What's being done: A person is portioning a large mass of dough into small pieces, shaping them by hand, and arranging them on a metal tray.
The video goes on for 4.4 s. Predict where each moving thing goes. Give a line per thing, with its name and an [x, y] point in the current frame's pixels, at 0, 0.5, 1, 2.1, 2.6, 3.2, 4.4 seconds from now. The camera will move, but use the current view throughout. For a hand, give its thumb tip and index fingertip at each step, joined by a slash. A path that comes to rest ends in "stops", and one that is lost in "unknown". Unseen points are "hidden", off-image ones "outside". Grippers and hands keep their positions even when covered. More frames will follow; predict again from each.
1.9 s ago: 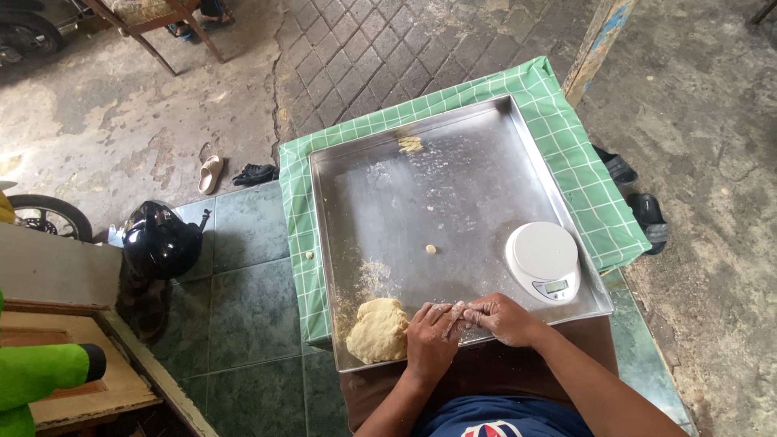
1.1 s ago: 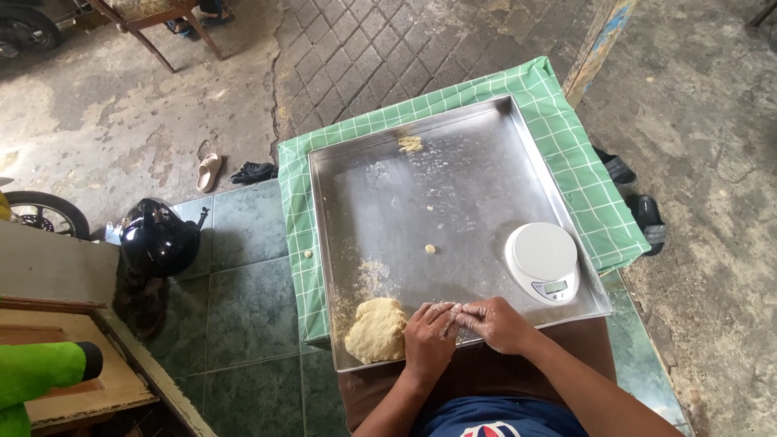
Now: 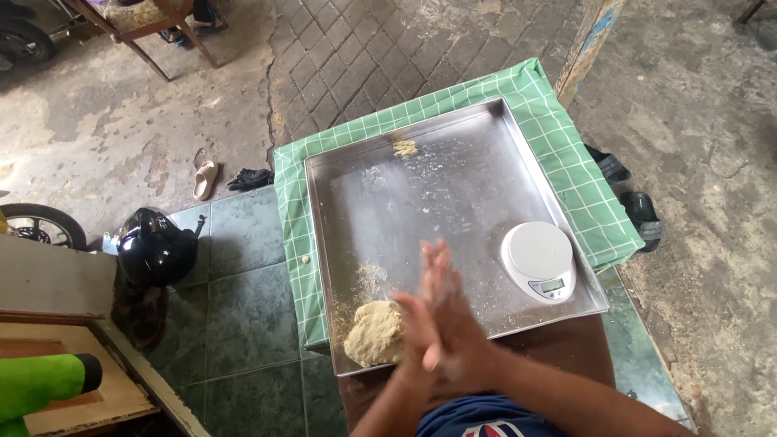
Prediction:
small dough strip: hidden hidden hidden hidden [419, 276] [418, 291] [408, 291]
left hand: [400, 290]/[436, 250] [431, 340]/[430, 257] [421, 332]/[416, 246] [416, 250]/[433, 215] [366, 251]/[426, 218] [367, 266]/[422, 231] [359, 285]/[383, 218]
right hand: [429, 314]/[436, 266] [480, 309]/[462, 224] [438, 345]/[458, 322] [416, 247]/[432, 206] [429, 261]/[426, 241] [420, 314]/[420, 276] [421, 346]/[409, 280]

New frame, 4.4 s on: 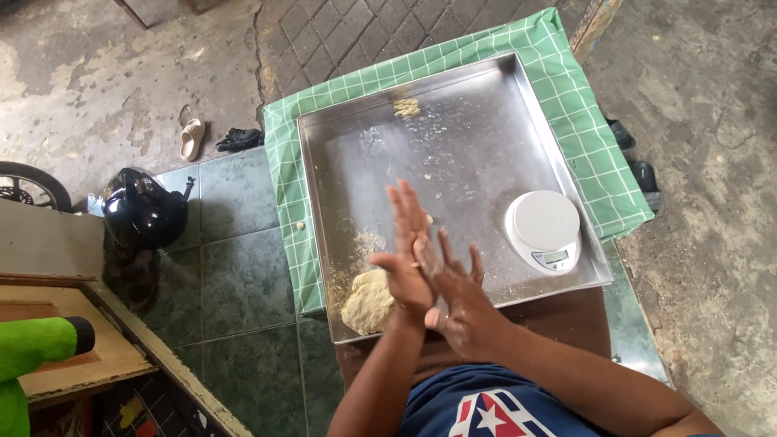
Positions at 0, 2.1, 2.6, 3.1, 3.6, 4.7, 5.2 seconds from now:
small dough strip: [416, 265] hidden [400, 249] [414, 266] [414, 261] [399, 270] [428, 244]
left hand: [365, 257]/[389, 185] [404, 275]/[450, 255] [339, 232]/[404, 179] [363, 238]/[403, 183] [339, 234]/[400, 181] [322, 237]/[372, 181] [426, 256]/[407, 242]
right hand: [430, 322]/[417, 252] [406, 304]/[420, 193] [532, 207]/[448, 120] [478, 281]/[414, 174] [462, 241]/[435, 176] [409, 278]/[402, 265] [432, 248]/[434, 233]

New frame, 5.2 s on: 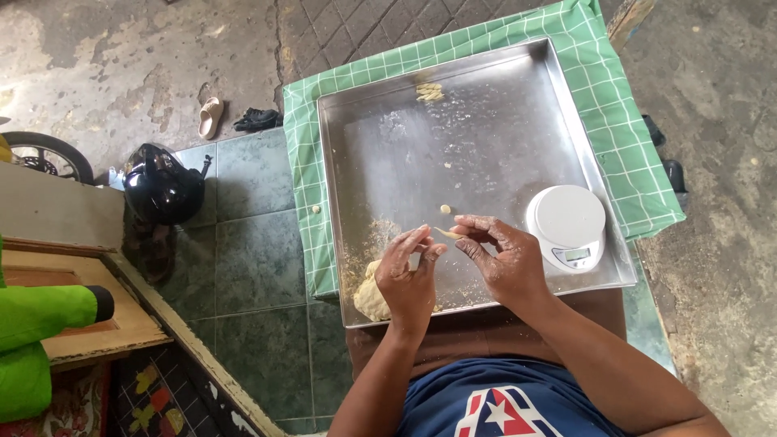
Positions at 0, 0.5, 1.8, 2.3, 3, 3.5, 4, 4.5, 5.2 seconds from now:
small dough strip: [448, 233] [449, 240] [454, 245] [455, 244] [458, 252] [460, 255] [466, 254] [464, 250] [464, 236]
left hand: [445, 246]/[427, 230] [447, 242]/[442, 235] [451, 246]/[451, 244] [452, 248]/[450, 245] [451, 256]/[453, 248] [450, 259]/[453, 252] [457, 263]/[455, 250] [460, 256]/[459, 249] [453, 238]/[459, 236]
right hand: [453, 238]/[455, 223] [453, 243]/[455, 228] [457, 244]/[459, 244] [457, 249]/[458, 243] [463, 254]/[459, 244] [463, 260]/[461, 247] [467, 258]/[462, 247] [467, 253]/[462, 244] [468, 235]/[467, 229]

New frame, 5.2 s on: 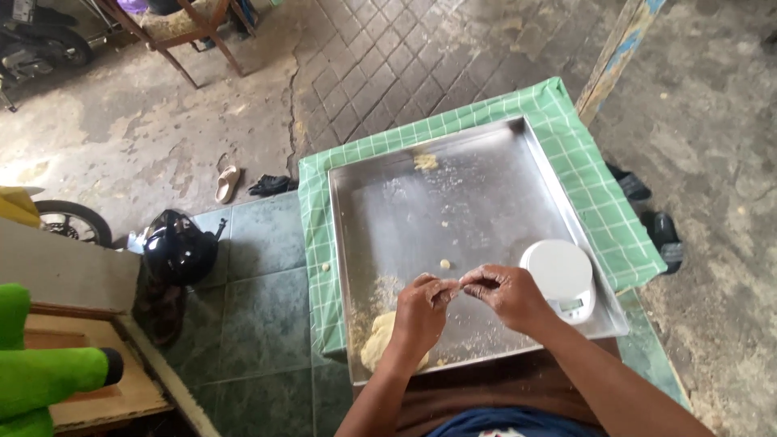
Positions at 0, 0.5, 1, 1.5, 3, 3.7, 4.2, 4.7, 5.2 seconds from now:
small dough strip: [459, 286] [470, 264] [488, 257] [522, 219] stops
small dough piece: [444, 263] [444, 263] [444, 263] [444, 263] [449, 293] [455, 298] [458, 295] [453, 297] [457, 292]
left hand: [451, 289]/[456, 287] [460, 272]/[467, 266] [477, 257]/[483, 257] [510, 218]/[511, 222] [452, 298]/[449, 293] stops
right hand: [464, 285]/[463, 280] [471, 273]/[471, 263] [493, 257]/[493, 256] [536, 227]/[532, 221] [451, 295]/[454, 293] [457, 290]/[456, 303] [459, 290]/[459, 305] [455, 292]/[456, 305] [455, 293]/[455, 293]

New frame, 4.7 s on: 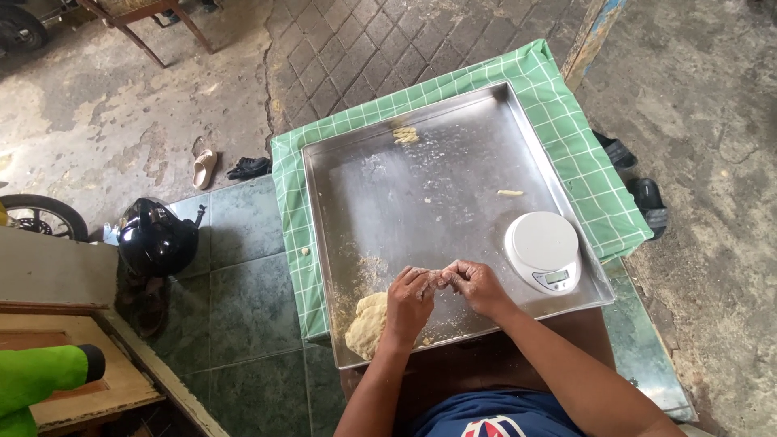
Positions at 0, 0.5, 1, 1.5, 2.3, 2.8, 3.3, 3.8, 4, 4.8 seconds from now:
small dough piece: [438, 277] [444, 271] [442, 271] [440, 272] [442, 275] [443, 272] [452, 263] [450, 262] stops
left hand: [435, 277]/[438, 279] [437, 276]/[438, 276] [440, 278]/[440, 273] [438, 277]/[439, 276] [440, 277]/[440, 274] [437, 276]/[442, 275] [420, 266]/[420, 254] [414, 266]/[402, 245] [415, 267]/[406, 247] [422, 268]/[420, 253]
right hand: [441, 271]/[443, 284] [441, 272]/[441, 273] [442, 276]/[447, 266] [441, 275]/[442, 274] [442, 276]/[444, 267] [445, 272]/[448, 269] [451, 255]/[451, 241] [385, 232]/[394, 187] [385, 239]/[380, 190] [436, 260]/[440, 257]

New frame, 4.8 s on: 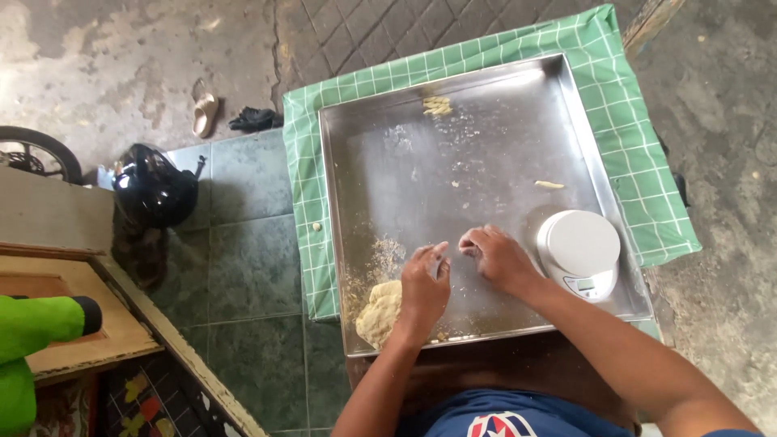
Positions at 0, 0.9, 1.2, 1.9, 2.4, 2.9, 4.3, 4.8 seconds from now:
small dough piece: [467, 250] [473, 286] [481, 294] [482, 305] [484, 311] [485, 310] stops
left hand: [447, 261]/[447, 245] [474, 293]/[473, 292] [482, 301]/[480, 293] [477, 305]/[480, 306] [480, 313]/[480, 312] [482, 315]/[485, 314] [477, 312]/[492, 315] [489, 314]/[493, 310]
right hand: [460, 251]/[464, 248] [477, 286]/[471, 279] [480, 289]/[480, 282] [483, 305]/[476, 320] [487, 310]/[491, 331] [490, 312]/[483, 319] [493, 312]/[482, 311] [492, 315]/[492, 308]

